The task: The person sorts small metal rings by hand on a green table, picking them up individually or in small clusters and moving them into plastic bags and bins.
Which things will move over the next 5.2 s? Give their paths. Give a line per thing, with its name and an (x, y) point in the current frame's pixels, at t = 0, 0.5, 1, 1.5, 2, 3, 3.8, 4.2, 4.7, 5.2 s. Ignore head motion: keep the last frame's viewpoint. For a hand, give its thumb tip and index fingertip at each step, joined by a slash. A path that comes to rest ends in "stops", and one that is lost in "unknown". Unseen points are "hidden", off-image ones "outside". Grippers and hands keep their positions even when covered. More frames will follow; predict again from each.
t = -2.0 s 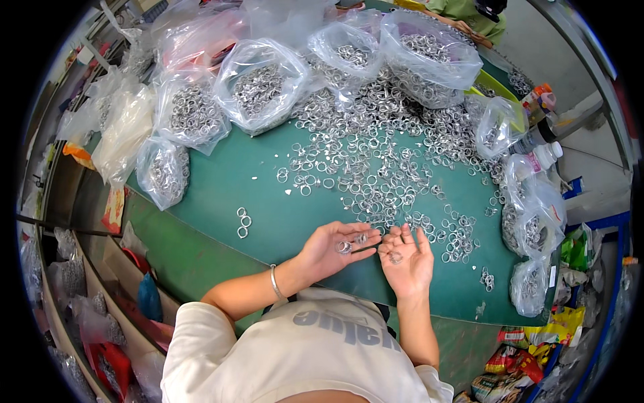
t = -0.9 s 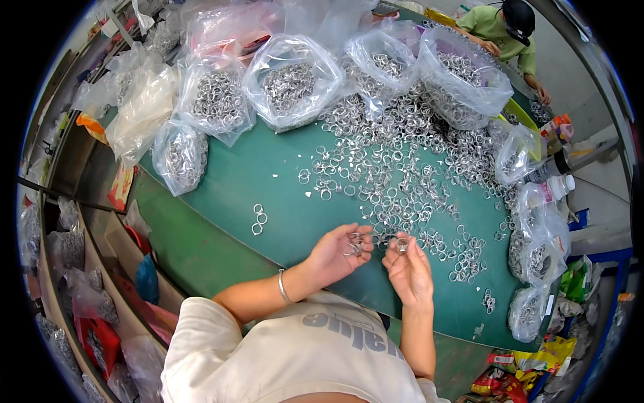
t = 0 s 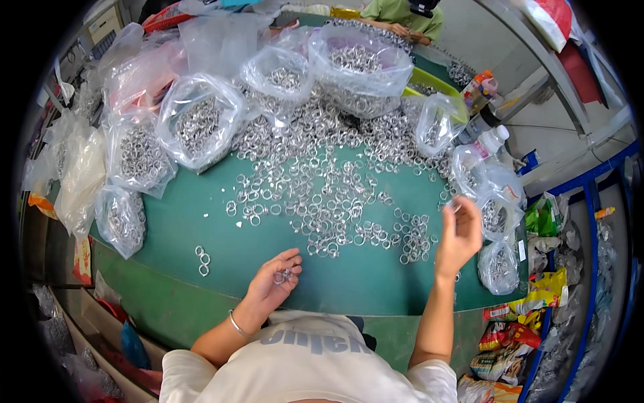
left hand: (287, 261)/(294, 249) (278, 253)/(286, 244) (178, 99)/(186, 96) (306, 241)/(313, 217) (315, 211)/(319, 205) (313, 198)/(311, 185) (317, 204)/(323, 190) (329, 218)/(339, 227) (332, 185)/(336, 177) (322, 211)/(330, 201)
right hand: (442, 206)/(453, 198) (412, 178)/(413, 173) (371, 244)/(369, 232) (331, 261)/(328, 234) (355, 229)/(356, 207) (341, 199)/(339, 192) (339, 192)/(339, 185) (343, 225)/(343, 215) (355, 245)/(353, 232) (381, 247)/(384, 234)

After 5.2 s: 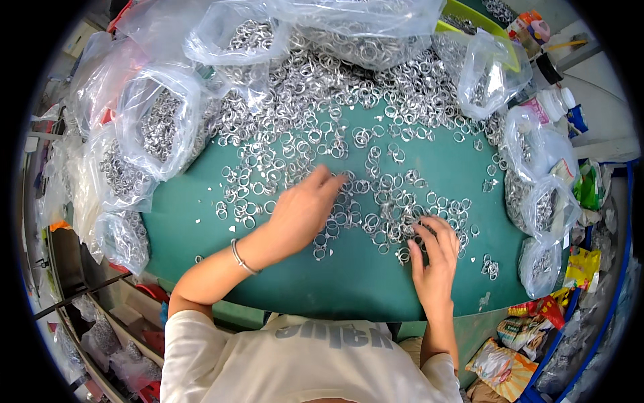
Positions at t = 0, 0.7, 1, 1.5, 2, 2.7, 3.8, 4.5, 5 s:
left hand: (332, 198)/(343, 184) (401, 175)/(412, 166) (398, 177)/(403, 165) (412, 212)/(416, 205) (387, 232)/(394, 221) (374, 253)/(381, 239) (384, 266)/(396, 253) (424, 261)/(446, 247) (417, 241)/(431, 227)
right hand: (409, 243)/(413, 228) (416, 209)/(425, 193) (419, 188)/(426, 186) (427, 216)/(432, 204) (417, 247)/(422, 239) (411, 241)/(416, 232) (439, 280)/(450, 274) (447, 277)/(461, 267) (449, 268)/(461, 261)

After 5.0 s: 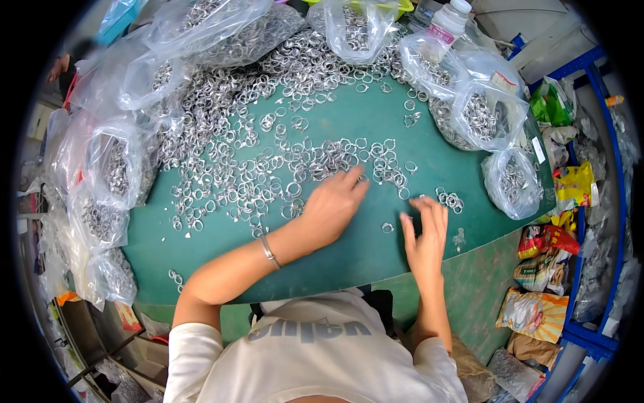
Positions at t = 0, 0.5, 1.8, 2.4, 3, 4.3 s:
left hand: (356, 199)/(364, 181) (331, 198)/(355, 202) (329, 210)/(332, 175) (316, 208)/(325, 189) (321, 168)/(326, 151) (339, 224)/(353, 206)
right hand: (403, 216)/(412, 204) (370, 232)/(371, 215) (350, 192)/(347, 158) (353, 173)/(356, 162) (368, 168)/(368, 161) (429, 217)/(431, 212)

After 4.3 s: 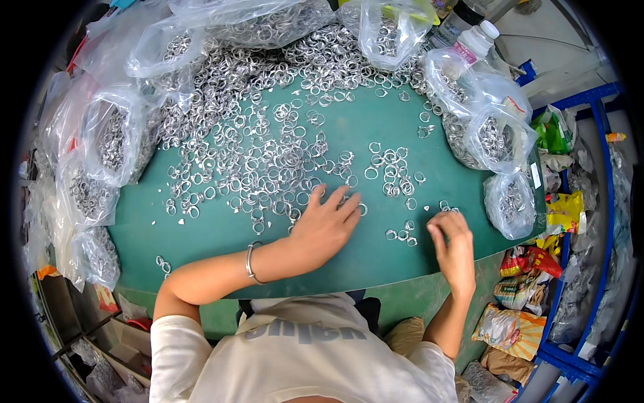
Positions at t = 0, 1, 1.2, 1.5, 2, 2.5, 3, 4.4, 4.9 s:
left hand: (341, 226)/(358, 210) (346, 203)/(355, 182) (310, 187)/(320, 169) (317, 180)/(328, 161) (330, 255)/(346, 237) (287, 278)/(300, 264) (266, 265)/(268, 249) (147, 230)/(140, 221) (200, 249)/(192, 237)
right hand: (430, 229)/(433, 223) (376, 190)/(377, 165) (380, 172)/(379, 155) (391, 160)/(392, 151) (370, 201)/(374, 177) (318, 206)/(313, 187) (318, 232)/(315, 227) (259, 208)/(251, 175) (293, 215)/(285, 210)

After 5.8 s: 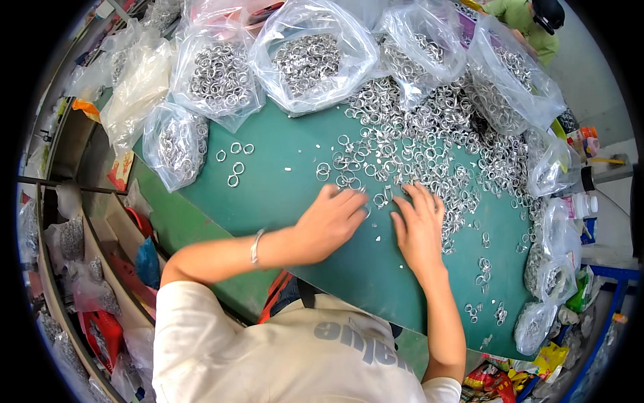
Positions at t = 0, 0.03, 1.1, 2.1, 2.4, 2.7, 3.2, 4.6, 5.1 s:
chunky silver ring: hidden hidden hidden hidden hidden hidden hidden (425, 226) (412, 246)
chunky silver ring: hidden hidden hidden hidden hidden hidden hidden (424, 232) (415, 252)
left hand: (347, 223)/(356, 213) (340, 229)/(350, 220) (352, 229)/(372, 219) (391, 221)/(394, 220) (454, 111)/(452, 108) outside (402, 221)/(421, 203) (394, 241)/(409, 226) (406, 250)/(411, 237)
right hand: (397, 214)/(401, 194) (399, 215)/(403, 194) (417, 226)/(422, 209) (389, 229)/(400, 212) (409, 240)/(418, 220) (414, 239)/(418, 224) (423, 206)/(441, 182) (420, 244)/(426, 229) (419, 253)/(412, 243)

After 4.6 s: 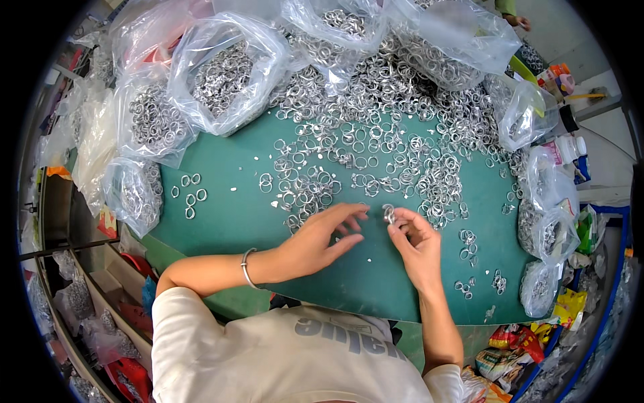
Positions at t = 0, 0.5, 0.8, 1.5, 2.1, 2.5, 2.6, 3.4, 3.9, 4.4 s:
chunky silver ring: (388, 211) (375, 237) (373, 245) (365, 259) (358, 251) (367, 255) (368, 255) (352, 235) (349, 244) (387, 248)
chunky silver ring: (389, 218) (381, 242) (376, 248) (369, 260) (365, 256) (371, 260) (374, 259) (366, 263) (415, 254) (450, 262)
left hand: (354, 236)/(367, 217) (368, 243)/(373, 227) (368, 260)/(375, 232) (349, 261)/(356, 256) (351, 245)/(357, 242) (357, 256)/(362, 249) (357, 254)/(363, 246) (344, 228)/(353, 227) (347, 248)/(356, 236) (384, 253)/(393, 243)
right hand: (387, 231)/(391, 214) (386, 242)/(376, 232) (381, 253)/(375, 248) (370, 251)/(365, 264) (365, 263)/(369, 249) (361, 263)/(367, 247) (366, 261)/(369, 248) (370, 263)/(371, 260) (412, 262)/(415, 259) (445, 268)/(458, 256)

